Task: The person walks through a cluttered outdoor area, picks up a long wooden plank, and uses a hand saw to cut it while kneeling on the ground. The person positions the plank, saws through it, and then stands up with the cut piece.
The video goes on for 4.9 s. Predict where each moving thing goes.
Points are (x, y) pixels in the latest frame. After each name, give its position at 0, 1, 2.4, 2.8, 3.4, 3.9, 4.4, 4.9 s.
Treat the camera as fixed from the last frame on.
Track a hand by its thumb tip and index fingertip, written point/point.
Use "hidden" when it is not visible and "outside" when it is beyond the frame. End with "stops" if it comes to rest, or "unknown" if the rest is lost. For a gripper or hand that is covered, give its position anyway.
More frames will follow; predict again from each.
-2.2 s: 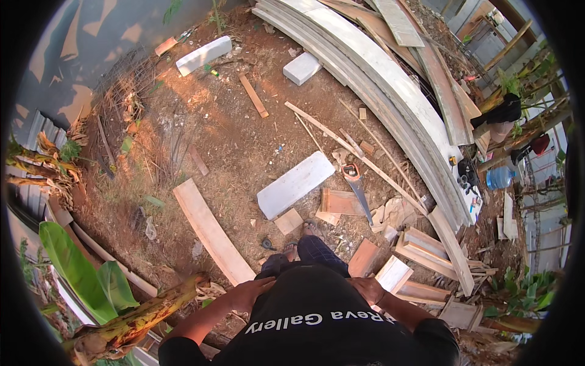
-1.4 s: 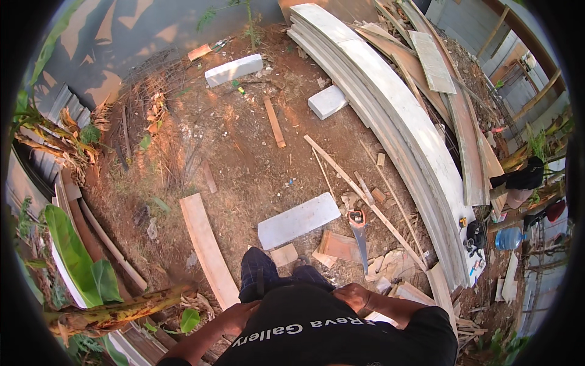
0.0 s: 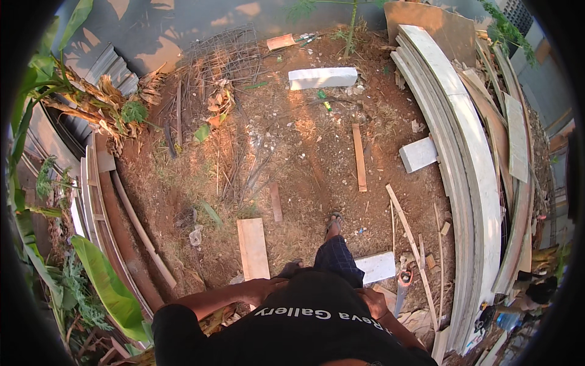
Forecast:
left hand: (273, 310)/(289, 281) (285, 243)/(286, 192) (186, 146)/(168, 140) (144, 158)/(141, 153) (114, 165)/(112, 169) (105, 161)/(102, 173) (117, 203)/(123, 212) (129, 183)/(135, 190)
right hand: (357, 304)/(356, 293) (360, 176)/(356, 178) (200, 97)/(198, 103) (166, 110)/(167, 115) (124, 131)/(122, 136) (99, 141)/(101, 149) (99, 185)/(101, 189) (130, 197)/(129, 200)

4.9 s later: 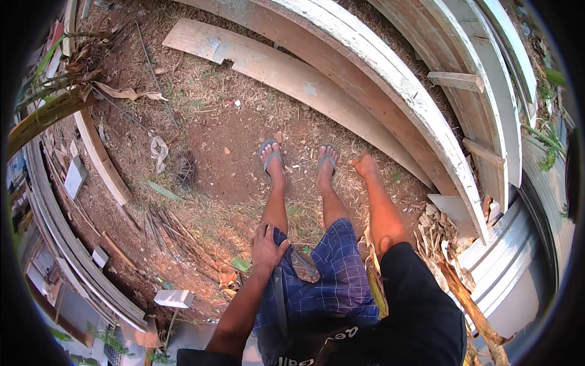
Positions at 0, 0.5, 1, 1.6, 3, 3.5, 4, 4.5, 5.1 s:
long notched plywood plank: (311, 89) (310, 83) (292, 79) (301, 96) (311, 100) (262, 68) (255, 51) (232, 48) (214, 32)
left hand: (289, 243)/(273, 223) (292, 238)/(282, 226) (291, 230)/(283, 225) (293, 228)/(283, 223) (285, 90)/(285, 91) (226, 60)/(224, 64) (206, 38)/(202, 39) (253, 54)/(251, 59) (260, 197)/(250, 187)
right hand: (353, 164)/(364, 150) (358, 126)/(363, 106) (364, 134)/(364, 116) (358, 140)/(357, 126) (324, 119)/(322, 101) (400, 154)/(394, 152) (379, 126)/(372, 124) (295, 82)/(289, 82) (391, 205)/(390, 204)

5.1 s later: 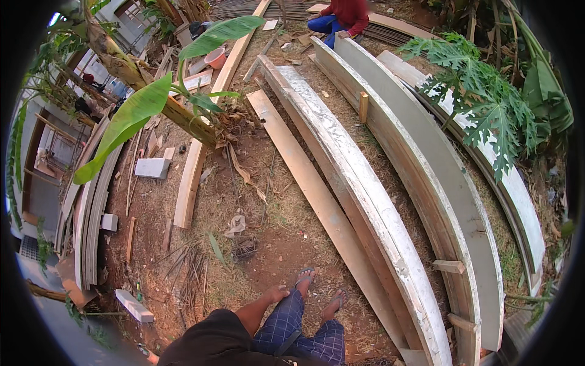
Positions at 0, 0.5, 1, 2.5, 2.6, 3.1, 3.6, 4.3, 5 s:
left hand: (291, 292)/(286, 286) (255, 262)/(257, 261) (239, 182)/(241, 181) (186, 54)/(180, 63) (186, 54)/(181, 63) (184, 68)/(188, 75) (191, 80)/(192, 86) (209, 50)/(208, 55) (228, 29)/(228, 33)
right hand: (366, 340)/(366, 340) (372, 222)/(375, 217) (340, 208)/(342, 200) (300, 87)/(303, 91) (300, 85)/(303, 89) (286, 54)/(289, 56) (273, 53)/(276, 55) (263, 31)/(265, 34) (271, 12)/(272, 14)

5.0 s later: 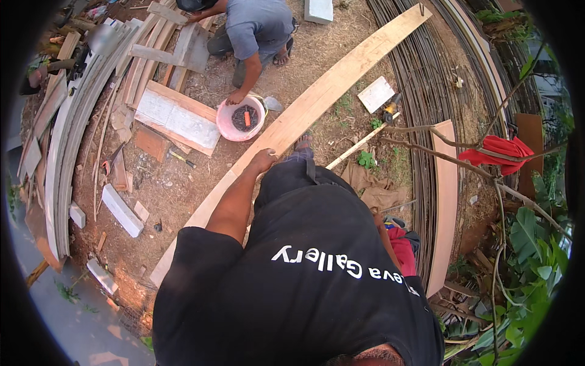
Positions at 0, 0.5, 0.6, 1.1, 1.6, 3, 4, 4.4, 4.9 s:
small gray-white plywood piece: (376, 94) (376, 94) (376, 94) (376, 94) (376, 94) (380, 60) (389, 15) (381, 25) (405, 27)
left hand: (275, 159)/(272, 153) (277, 120)/(272, 118) (285, 111)/(280, 110) (332, 52)/(316, 44) (326, 72)/(320, 64) (398, 25)/(392, 28) outside/(415, 3) (404, 1)/(411, 6) outside
right hand: (365, 213)/(364, 206) (387, 143)/(386, 139) (387, 127)/(385, 124) (398, 109)/(396, 108) (370, 112)/(371, 116) (402, 62)/(400, 64) (445, 30)/(443, 33) (431, 26)/(425, 32) (429, 24)/(429, 26)

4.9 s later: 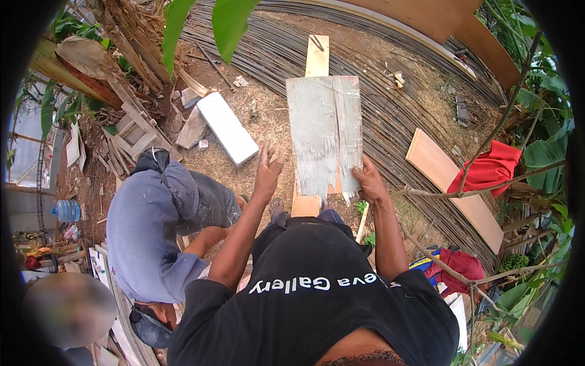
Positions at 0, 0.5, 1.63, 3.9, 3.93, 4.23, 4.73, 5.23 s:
small gray-white plywood piece: (324, 135) (311, 141) (321, 182) (324, 245) (323, 246) (317, 248) (333, 270) (325, 289)
left hand: (283, 157)/(267, 143) (291, 153)/(291, 144) (278, 212)/(278, 209) (244, 190)/(244, 190) (245, 190)/(245, 190) (250, 187)/(250, 187) (274, 186)/(272, 184) (368, 228)/(365, 223)
right hand: (351, 168)/(351, 152) (341, 175)/(340, 159) (341, 192)/(337, 194) (328, 274)/(322, 270) (327, 276)/(322, 272) (322, 290)/(318, 286) (341, 297)/(338, 292) (331, 323)/(329, 318)

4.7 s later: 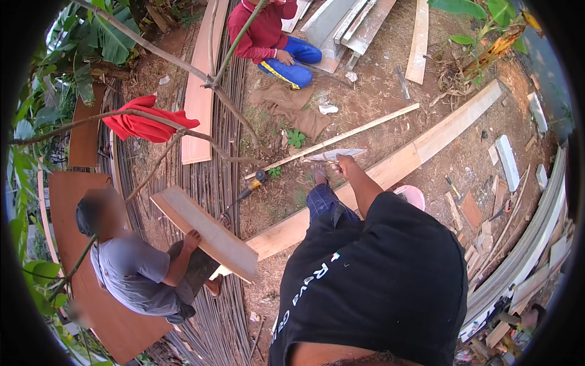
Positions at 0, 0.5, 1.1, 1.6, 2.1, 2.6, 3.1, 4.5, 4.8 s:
long notched plywood plank: (420, 35) (420, 35) (420, 35) (420, 35) (420, 35) (420, 35) (425, 55) (524, 67) (547, 78)
small gray-white plywood piece: (334, 156) (358, 145) (381, 136) (397, 127) (439, 100) stops
left hand: (277, 277)/(280, 276) (254, 194)/(256, 195) (289, 121)/(290, 121) (321, 66)/(320, 66) (368, 54)/(367, 57) (390, 81)/(386, 75) (388, 68)/(385, 67) (452, 70)/(450, 77) (475, 97)/(474, 101)
right hand: (337, 154)/(334, 160) (371, 137)/(368, 142) (409, 129)/(402, 130) (423, 108)/(418, 108) (432, 93)/(429, 95) (416, 87)/(414, 89) (413, 78)/(412, 84) (526, 215)/(515, 222) (553, 207)/(557, 220)

